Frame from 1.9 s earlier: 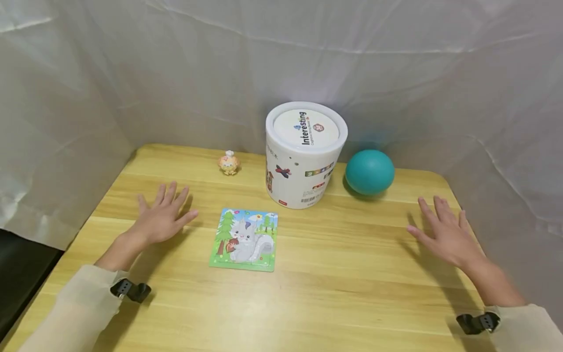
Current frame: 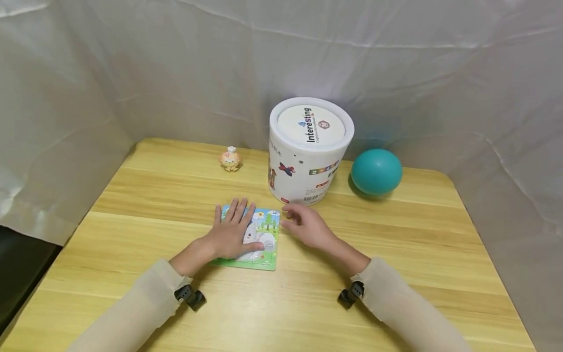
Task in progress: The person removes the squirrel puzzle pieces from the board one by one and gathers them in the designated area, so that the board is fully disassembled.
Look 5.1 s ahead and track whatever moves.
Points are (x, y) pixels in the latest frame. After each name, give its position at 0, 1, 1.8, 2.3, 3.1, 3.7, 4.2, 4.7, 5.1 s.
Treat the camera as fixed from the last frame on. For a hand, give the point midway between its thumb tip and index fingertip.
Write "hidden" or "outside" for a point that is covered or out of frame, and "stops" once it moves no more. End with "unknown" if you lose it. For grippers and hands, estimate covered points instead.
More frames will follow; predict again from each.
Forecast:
corner puzzle piece with small green trees: (268, 222) (268, 222) (266, 220) (268, 220) (268, 221) (268, 221) (269, 220) (273, 224) (312, 226)
right hand: (283, 216) (272, 217) (272, 214) (271, 214) (271, 210) (272, 212) (273, 211) (279, 214) (318, 218)

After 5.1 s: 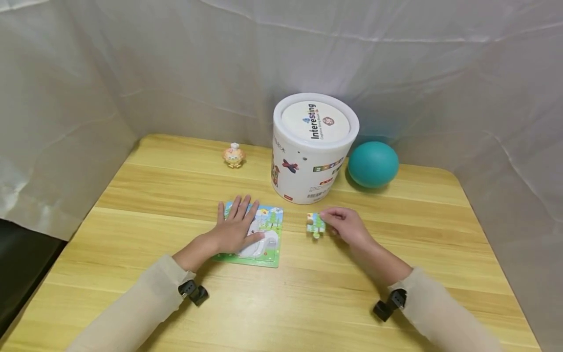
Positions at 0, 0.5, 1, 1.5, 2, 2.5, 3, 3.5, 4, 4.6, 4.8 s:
corner puzzle piece with small green trees: (316, 224) (364, 223) (392, 224) (399, 227) stops
right hand: (321, 215) (369, 214) (395, 216) (402, 218) (400, 217) (361, 222) (308, 225) (272, 219) (267, 219) stops

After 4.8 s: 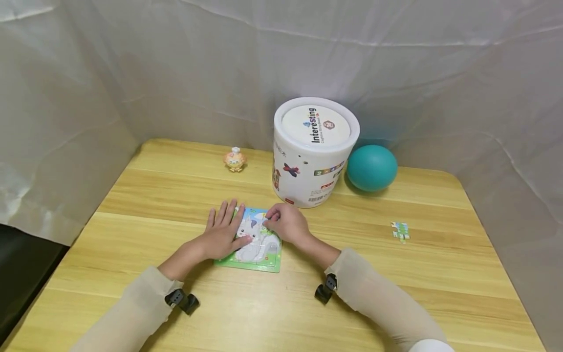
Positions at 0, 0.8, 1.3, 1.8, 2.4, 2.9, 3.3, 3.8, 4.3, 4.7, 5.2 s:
blue sky edge puzzle piece: (255, 219) (258, 219) (285, 225) (331, 218) (370, 218) (379, 224) stops
right hand: (267, 222) (272, 219) (297, 225) (344, 219) (384, 217) (393, 223) (392, 225) (373, 221) (321, 222) (283, 223) (256, 218)

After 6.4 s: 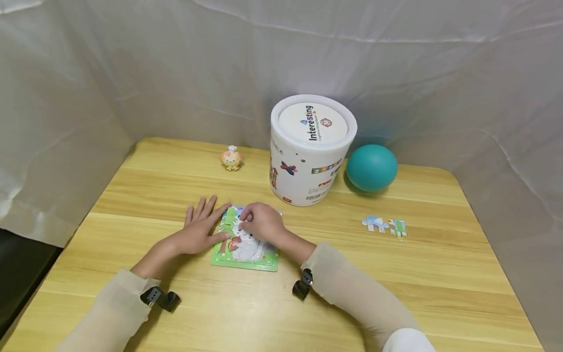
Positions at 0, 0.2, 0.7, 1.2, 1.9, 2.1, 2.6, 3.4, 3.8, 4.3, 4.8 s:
corner puzzle piece with large pine tree: (233, 217) (233, 217) (233, 217) (233, 218) (238, 218) (253, 220) (302, 225) (350, 219) stops
right hand: (242, 224) (241, 225) (242, 227) (245, 220) (250, 213) (264, 217) (311, 221) (358, 216) (359, 216) (337, 219) (299, 225)

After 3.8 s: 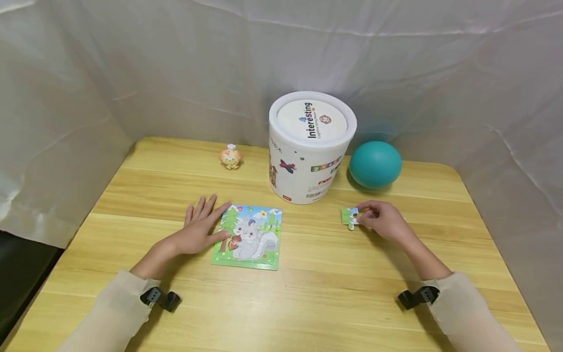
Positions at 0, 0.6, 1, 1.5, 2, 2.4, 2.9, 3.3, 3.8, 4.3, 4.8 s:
right hand: (360, 214) (338, 217) (300, 223) (277, 229) (275, 232) (273, 234) (274, 232) (274, 231) (273, 229) (273, 228) (287, 224)

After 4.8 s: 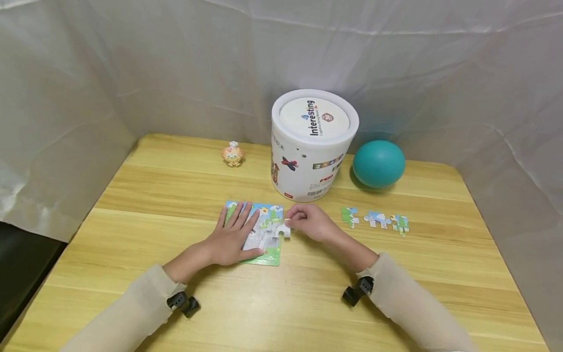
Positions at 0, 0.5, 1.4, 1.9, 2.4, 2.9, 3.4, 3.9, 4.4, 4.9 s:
squirrel tail puzzle piece: (280, 230) (320, 224) (404, 249) stops
right hand: (288, 221) (328, 217) (411, 240) (413, 241) (395, 230) (329, 221) (278, 221) (259, 223) (254, 225) (253, 223)

